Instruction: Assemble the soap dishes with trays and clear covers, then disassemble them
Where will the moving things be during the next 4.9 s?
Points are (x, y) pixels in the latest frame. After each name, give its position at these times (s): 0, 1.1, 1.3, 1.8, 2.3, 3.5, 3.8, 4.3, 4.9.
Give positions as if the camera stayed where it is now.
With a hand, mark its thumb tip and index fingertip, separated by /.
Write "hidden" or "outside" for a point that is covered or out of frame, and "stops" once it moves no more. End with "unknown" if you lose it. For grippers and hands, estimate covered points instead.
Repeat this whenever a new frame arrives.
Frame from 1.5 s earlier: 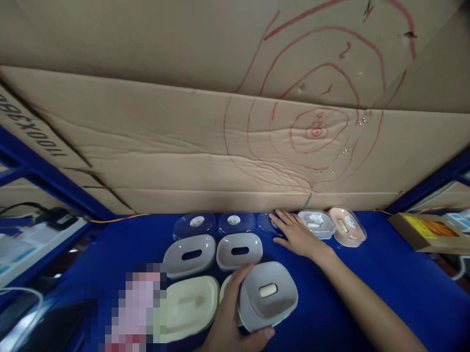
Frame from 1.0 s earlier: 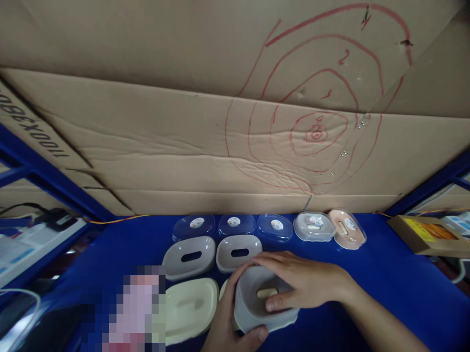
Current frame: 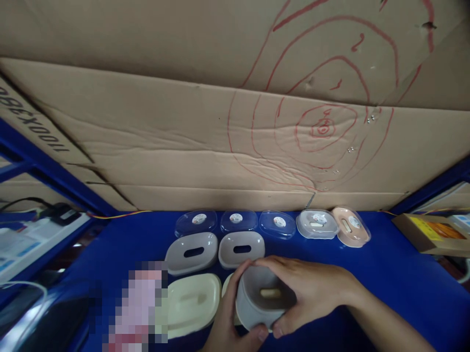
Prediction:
gray slotted soap tray: (266, 296) (266, 260) (263, 261) (281, 246) (288, 254) (290, 249) stops
cream soap dish base: (267, 301) (265, 302) (272, 307) (290, 339) (292, 343) (281, 314) (299, 301) (312, 314) (312, 314)
left hand: (261, 329)/(245, 264) (258, 300)/(246, 265) (257, 296)/(262, 279) (267, 338)/(293, 336) (264, 339)/(288, 340) (260, 323)/(279, 323) (278, 343)/(288, 331) outside/(292, 334) outside/(290, 332)
right hand: (283, 345)/(246, 271) (269, 299)/(255, 240) (266, 294)/(252, 239) (282, 269)/(272, 237) (296, 279)/(283, 252) unknown

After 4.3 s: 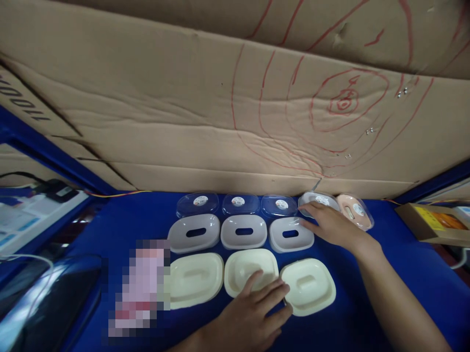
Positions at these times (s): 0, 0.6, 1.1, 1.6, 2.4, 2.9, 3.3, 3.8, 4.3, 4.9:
clear soap dish cover: (319, 202) (317, 203) (315, 205) (315, 204) (317, 207) (292, 283) (279, 278) (295, 252) (316, 217) (318, 215)
gray slotted soap tray: (319, 206) (317, 207) (315, 209) (315, 208) (317, 212) (291, 297) (276, 291) (285, 298) stops
cream soap dish base: hidden hidden hidden hidden (315, 219) (283, 299) (271, 294) (281, 300) stops
left hand: (283, 329)/(291, 309) (281, 324)/(289, 308) (281, 324)/(289, 307) (282, 323)/(288, 307) (278, 311)/(281, 275) (278, 311)/(262, 236) (255, 265)/(262, 241) (279, 317)/(257, 250) (289, 330)/(261, 253) (288, 328)/(262, 254)
right hand: (301, 220)/(297, 210) (304, 221)/(300, 202) (303, 212)/(299, 197) (310, 217)/(306, 191) (309, 223)/(308, 189) outside/(266, 245) (280, 335)/(257, 240) (292, 303)/(270, 227) (323, 241)/(305, 206) (322, 236)/(304, 199)

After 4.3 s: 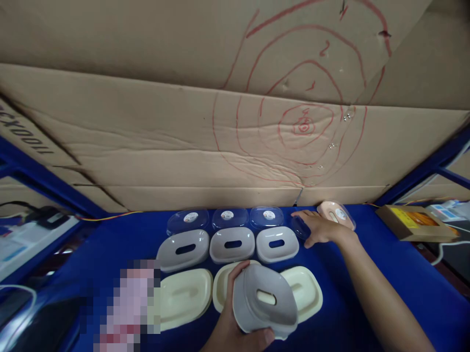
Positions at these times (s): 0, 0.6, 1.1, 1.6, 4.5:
gray slotted soap tray: (265, 299) (264, 297) (262, 291) (262, 304) (328, 248)
cream soap dish base: (265, 306) (265, 305) (262, 298) (263, 298) (298, 254)
left hand: (268, 333)/(248, 264) (267, 332)/(249, 265) (260, 317)/(244, 260) (257, 326)/(244, 256) unknown
right hand: (310, 248)/(292, 216) (310, 245)/(292, 210) (290, 287)/(267, 236) unknown

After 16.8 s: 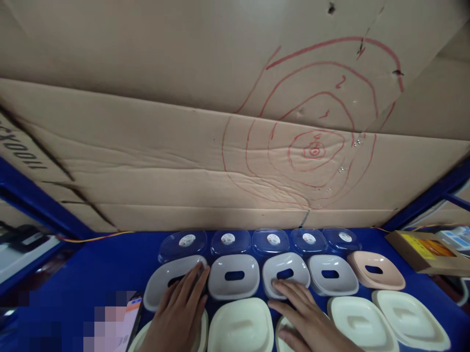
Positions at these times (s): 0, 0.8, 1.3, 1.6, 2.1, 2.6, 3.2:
left hand: (200, 298)/(211, 268) (198, 293)/(200, 273) (148, 345)/(154, 301) unknown
right hand: (281, 334)/(266, 308) (283, 333)/(267, 307) (283, 332)/(268, 307) (282, 333)/(268, 301) (282, 334)/(268, 300) (282, 335)/(268, 299) (285, 330)/(271, 293)

